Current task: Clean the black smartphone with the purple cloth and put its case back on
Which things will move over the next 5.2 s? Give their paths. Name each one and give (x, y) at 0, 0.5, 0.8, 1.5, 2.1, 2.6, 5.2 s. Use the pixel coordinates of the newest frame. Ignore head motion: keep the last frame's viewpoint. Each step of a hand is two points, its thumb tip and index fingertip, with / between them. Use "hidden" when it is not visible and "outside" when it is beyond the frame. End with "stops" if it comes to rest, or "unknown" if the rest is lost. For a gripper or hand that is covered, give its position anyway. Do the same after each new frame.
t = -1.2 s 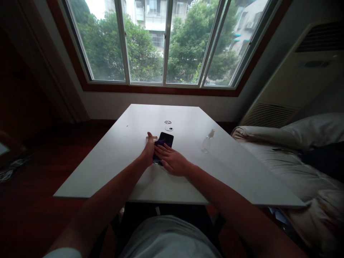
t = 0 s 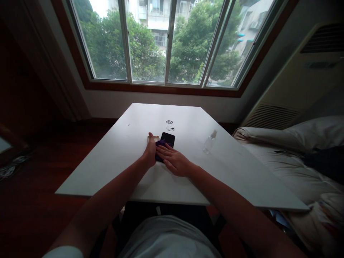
black smartphone: (166, 145) (165, 146) (158, 143) (165, 148) (160, 142) (159, 142) (156, 140)
purple cloth: (161, 145) (170, 141) (160, 147) (174, 142) (175, 145) (177, 144) (182, 146)
left hand: (151, 133)/(167, 141) (152, 133)/(170, 139) (144, 134)/(162, 136) (154, 132)/(170, 141) (147, 132)/(160, 138) (147, 132)/(160, 136) (145, 131)/(158, 134)
right hand: (164, 162)/(155, 151) (171, 151)/(166, 140) (162, 165)/(154, 152) (180, 141)/(175, 136) (178, 146)/(181, 144) (180, 142)/(181, 138) (181, 145)/(181, 143)

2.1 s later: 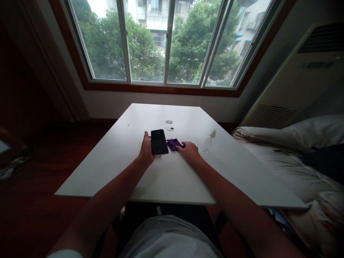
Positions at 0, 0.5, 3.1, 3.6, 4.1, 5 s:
black smartphone: (159, 142) (158, 142) (156, 140) (162, 143) (168, 149) (173, 143)
purple cloth: (174, 145) (177, 144) (181, 146) (175, 149) hidden hidden
translucent phone case: (156, 154) (156, 154) (156, 154) (156, 154) (156, 154) (153, 147)
right hand: (177, 146)/(181, 144) (179, 142)/(181, 138) (180, 145)/(180, 143) (176, 141)/(172, 146) (172, 146)/(170, 147) (177, 142)/(173, 140)

